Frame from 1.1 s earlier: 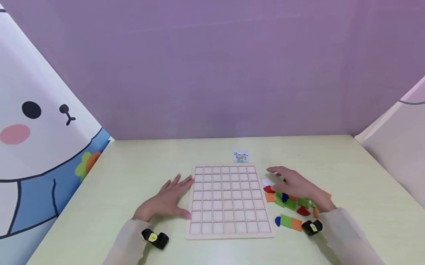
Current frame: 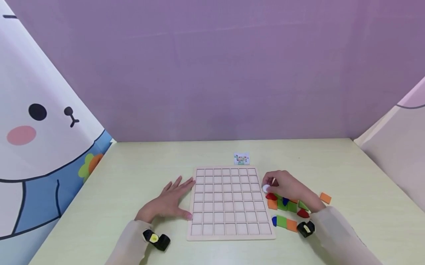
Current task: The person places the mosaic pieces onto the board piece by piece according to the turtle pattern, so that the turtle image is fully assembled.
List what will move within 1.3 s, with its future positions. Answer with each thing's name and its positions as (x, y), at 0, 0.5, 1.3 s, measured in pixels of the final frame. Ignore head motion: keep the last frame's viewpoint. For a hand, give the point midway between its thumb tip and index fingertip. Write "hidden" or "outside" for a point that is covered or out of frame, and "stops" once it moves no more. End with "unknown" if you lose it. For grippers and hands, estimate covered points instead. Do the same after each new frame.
white round eye piece: (266, 188) (260, 184) (246, 180)
right hand: (263, 189) (257, 187) (244, 181)

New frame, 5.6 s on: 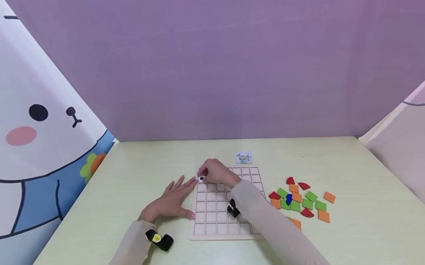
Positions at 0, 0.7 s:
right hand: (200, 179) (221, 181)

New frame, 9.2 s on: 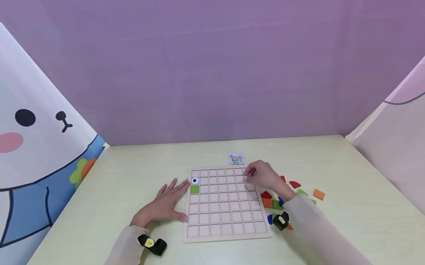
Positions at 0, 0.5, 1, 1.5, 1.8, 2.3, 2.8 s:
red quarter-circle tile: (295, 184) (295, 184) (295, 184) (295, 183) (294, 183) (289, 180) (271, 178)
right hand: (244, 178) (271, 179) (290, 184) (293, 186) (292, 186) (288, 182) (271, 179)

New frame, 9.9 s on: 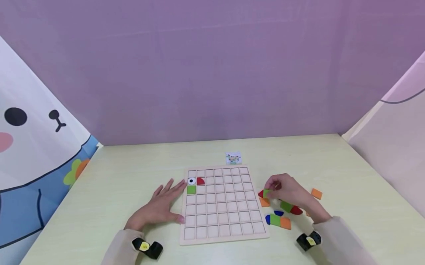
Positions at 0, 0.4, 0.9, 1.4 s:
green square tile: (267, 194) (250, 190) (236, 187) (219, 188)
right hand: (264, 194) (247, 189) (234, 185) (219, 186)

